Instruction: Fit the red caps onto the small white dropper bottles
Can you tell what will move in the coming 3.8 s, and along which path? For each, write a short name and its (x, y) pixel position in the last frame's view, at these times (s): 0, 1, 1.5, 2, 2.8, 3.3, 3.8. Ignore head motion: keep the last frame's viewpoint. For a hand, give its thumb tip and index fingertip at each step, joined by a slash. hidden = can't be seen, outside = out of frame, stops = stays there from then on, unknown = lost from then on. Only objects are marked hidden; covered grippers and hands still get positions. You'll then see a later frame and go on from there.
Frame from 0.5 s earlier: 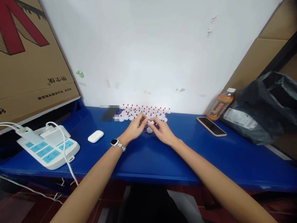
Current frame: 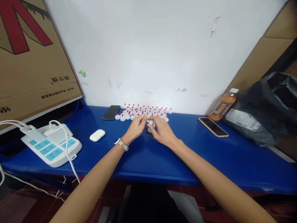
small white dropper nozzle: (150, 123) (152, 123) (154, 121) (138, 126) (135, 131) stops
left hand: (148, 116)/(144, 124) (141, 123)/(138, 125) (131, 107)/(128, 104) (132, 113)/(130, 109) (127, 115)/(129, 114) (138, 117)/(138, 119) (145, 115)/(142, 121)
right hand: (149, 125)/(147, 121) (151, 122)/(151, 123) (153, 120)/(152, 120) (136, 129)/(135, 125) (135, 129)/(136, 130) (141, 120)/(142, 119) (146, 116)/(145, 117)

